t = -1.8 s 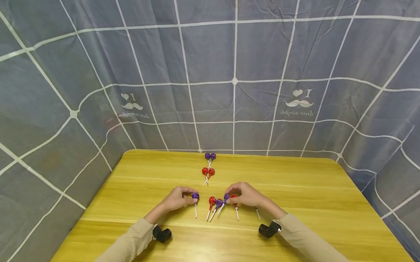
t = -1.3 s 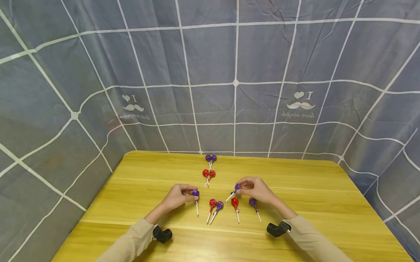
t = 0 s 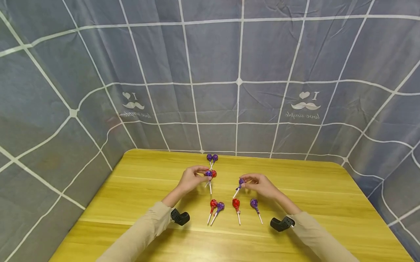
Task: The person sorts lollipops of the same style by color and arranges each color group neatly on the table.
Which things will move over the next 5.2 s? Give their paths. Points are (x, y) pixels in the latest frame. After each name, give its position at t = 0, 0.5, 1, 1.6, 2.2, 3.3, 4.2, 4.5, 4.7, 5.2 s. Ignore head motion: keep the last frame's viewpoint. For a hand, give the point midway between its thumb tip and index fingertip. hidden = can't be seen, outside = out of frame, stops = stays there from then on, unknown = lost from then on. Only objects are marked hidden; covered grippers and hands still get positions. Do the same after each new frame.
purple lollipop: (209, 175) (212, 172) (215, 165) (221, 158) (224, 156) (227, 156) (227, 156) (229, 156) stops
purple lollipop: (241, 183) (238, 176) (235, 173) (235, 166) (234, 160) (233, 157) (234, 158) stops
left hand: (208, 174) (211, 169) (213, 164) (219, 156) (222, 155) (226, 155) (226, 155) (228, 156) stops
right hand: (239, 182) (236, 175) (234, 171) (234, 165) (232, 159) (232, 156) (233, 157) stops

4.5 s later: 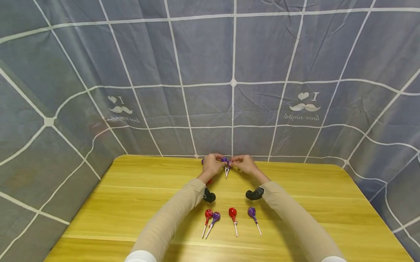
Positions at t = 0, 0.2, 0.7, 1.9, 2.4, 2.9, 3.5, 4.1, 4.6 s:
left hand: (223, 160) (224, 161) (223, 163) (222, 164) (223, 163) (222, 163) (217, 161) (214, 165) (207, 177)
right hand: (228, 163) (229, 163) (228, 164) (228, 166) (228, 165) (229, 165) (232, 165) (240, 168) (243, 180)

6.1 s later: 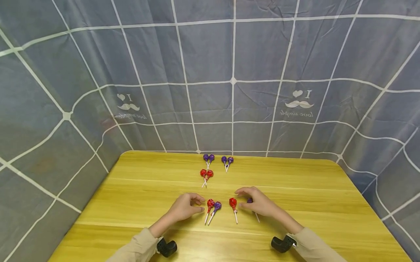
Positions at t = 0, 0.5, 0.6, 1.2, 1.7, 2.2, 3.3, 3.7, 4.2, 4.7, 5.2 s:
red lollipop: (210, 205) (210, 205) (210, 204) (210, 205) (211, 206) (212, 206) (209, 197) (210, 191) (215, 182) (219, 174) (224, 171)
red lollipop: (233, 204) (233, 204) (233, 203) (233, 204) (233, 203) (233, 204) (237, 201) (240, 197) (239, 188) (235, 179) (233, 173)
left hand: (203, 206) (210, 205) (210, 205) (211, 205) (212, 207) (212, 207) (209, 197) (210, 191) (215, 181) (218, 173) (222, 169)
right hand: (235, 199) (230, 200) (230, 201) (229, 201) (230, 203) (230, 204) (233, 201) (236, 197) (236, 186) (232, 177) (231, 172)

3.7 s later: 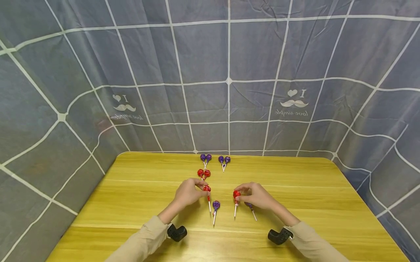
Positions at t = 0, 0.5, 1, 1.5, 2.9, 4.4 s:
red lollipop: (207, 191) (212, 182) (216, 173) (221, 170) (222, 172) (222, 174)
red lollipop: (237, 196) (236, 187) (231, 178) (230, 172) (227, 172) (227, 175)
left hand: (207, 190) (212, 180) (215, 172) (219, 169) (221, 172) (220, 173)
right hand: (233, 196) (233, 186) (228, 177) (228, 171) (226, 172) (225, 174)

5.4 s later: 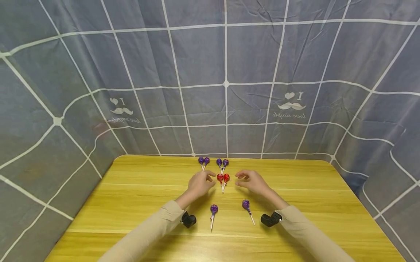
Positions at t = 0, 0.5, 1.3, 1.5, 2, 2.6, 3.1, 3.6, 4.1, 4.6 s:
purple lollipop: (214, 210) (214, 210) (214, 210) (215, 209) (214, 209) (214, 210) (215, 210) (215, 210) (219, 209) (226, 203)
left hand: (214, 180) (209, 188) (213, 206) (214, 208) (214, 210) (214, 210) (214, 210) (214, 210) (218, 209) (225, 202)
right hand: (234, 180) (241, 190) (244, 201) (244, 203) (243, 204) (244, 205) (242, 205) (242, 205) (243, 205) (246, 201)

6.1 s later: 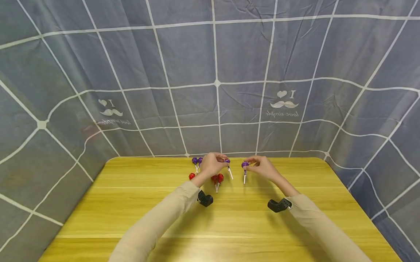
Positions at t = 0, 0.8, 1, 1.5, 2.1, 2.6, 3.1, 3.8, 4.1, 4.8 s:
purple lollipop: (228, 164) (233, 159) (233, 159) (235, 159) (236, 160) (235, 162) stops
purple lollipop: (245, 167) (242, 160) (242, 159) (240, 159) (241, 161) (240, 162) stops
left hand: (227, 161) (232, 157) stops
right hand: (242, 165) (240, 158) (240, 158) (238, 158) (239, 160) stops

